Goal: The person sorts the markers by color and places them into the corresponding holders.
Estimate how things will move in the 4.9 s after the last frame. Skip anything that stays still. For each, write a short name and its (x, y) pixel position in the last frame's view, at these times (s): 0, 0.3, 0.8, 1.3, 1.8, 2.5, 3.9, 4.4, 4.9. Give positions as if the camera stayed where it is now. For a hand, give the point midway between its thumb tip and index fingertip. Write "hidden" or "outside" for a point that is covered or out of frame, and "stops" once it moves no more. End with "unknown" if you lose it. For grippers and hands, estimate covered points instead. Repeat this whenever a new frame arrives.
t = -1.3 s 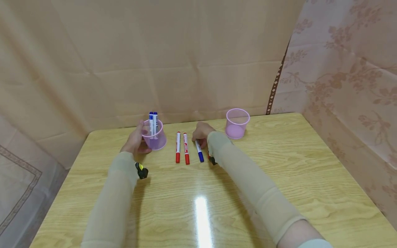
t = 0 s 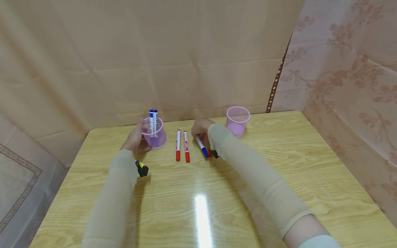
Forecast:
white marker with blue cap: (202, 147) (203, 145) (198, 142) (186, 140) (178, 136) (161, 131) (158, 111) (157, 117) (158, 121)
right hand: (196, 135) (195, 135) (188, 133) (174, 131) (164, 127) (153, 118) (156, 96) (155, 102) (157, 106)

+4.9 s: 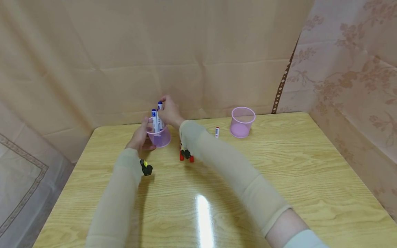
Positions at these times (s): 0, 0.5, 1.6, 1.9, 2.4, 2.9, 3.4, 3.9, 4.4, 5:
white marker with blue cap: (161, 121) (158, 124) (157, 127) (156, 127) (156, 126) hidden hidden hidden (155, 125) (160, 125)
right hand: (161, 106) (157, 111) (154, 117) (155, 117) (154, 116) (156, 116) (155, 116) (152, 114) (156, 114) (160, 116)

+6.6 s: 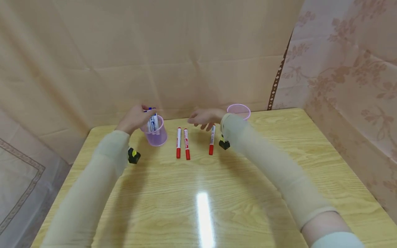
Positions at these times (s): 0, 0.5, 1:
left hand: (154, 111) (175, 112) (195, 120)
right hand: (189, 121) (213, 109) (233, 99)

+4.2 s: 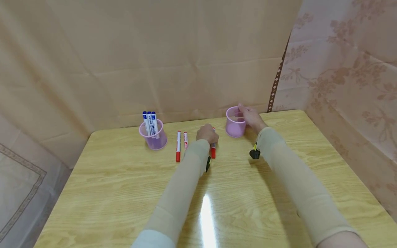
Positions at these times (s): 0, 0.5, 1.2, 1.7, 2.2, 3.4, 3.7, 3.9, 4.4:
white marker with red cap: (213, 143) (214, 143) (214, 144) (214, 145) (220, 139) (223, 132) (226, 131) (229, 131) (233, 124)
left hand: (214, 138) (214, 138) (215, 139) (215, 140) (222, 135) (229, 123) (231, 119) (236, 119) (238, 112)

